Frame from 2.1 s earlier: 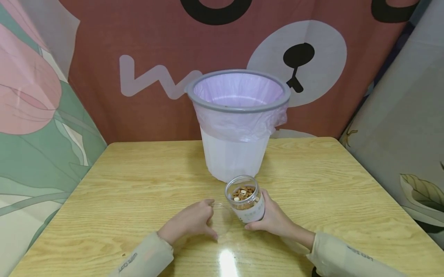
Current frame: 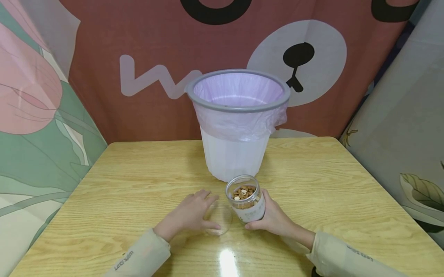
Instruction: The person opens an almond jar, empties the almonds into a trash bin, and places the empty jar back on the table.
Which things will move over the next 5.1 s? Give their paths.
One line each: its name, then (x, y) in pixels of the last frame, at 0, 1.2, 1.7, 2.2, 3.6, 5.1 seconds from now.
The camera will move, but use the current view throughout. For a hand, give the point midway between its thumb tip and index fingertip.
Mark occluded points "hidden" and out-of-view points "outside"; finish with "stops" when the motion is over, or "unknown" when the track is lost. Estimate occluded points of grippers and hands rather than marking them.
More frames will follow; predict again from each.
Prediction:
left hand: (221, 212) (213, 190) (209, 181) (205, 172) (201, 146) (205, 125)

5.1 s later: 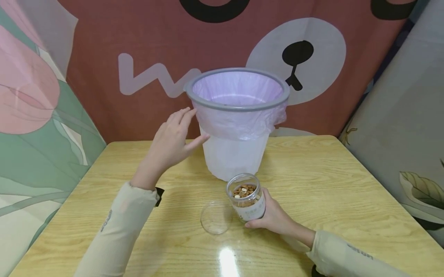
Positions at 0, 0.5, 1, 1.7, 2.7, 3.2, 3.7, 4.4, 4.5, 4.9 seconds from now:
clear almond jar with white label: (246, 198) (246, 197) (246, 198) (245, 198) (246, 198) (246, 198) (246, 198) (246, 199) (247, 198) (255, 192)
left hand: (204, 124) (205, 117) (207, 111) (203, 101) (201, 95) stops
right hand: (250, 206) (250, 206) (250, 206) (249, 206) (250, 206) (250, 206) (250, 205) (252, 206) (252, 206) (260, 201)

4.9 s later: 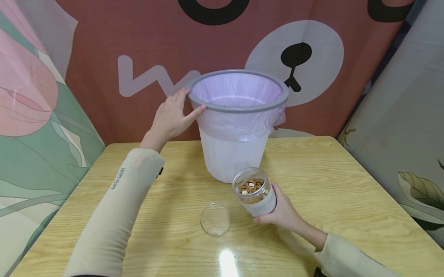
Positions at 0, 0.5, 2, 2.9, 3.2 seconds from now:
clear almond jar with white label: (255, 193) (267, 180) (308, 136) (314, 104) (314, 96)
right hand: (259, 202) (271, 188) (311, 146) (320, 116) (322, 107)

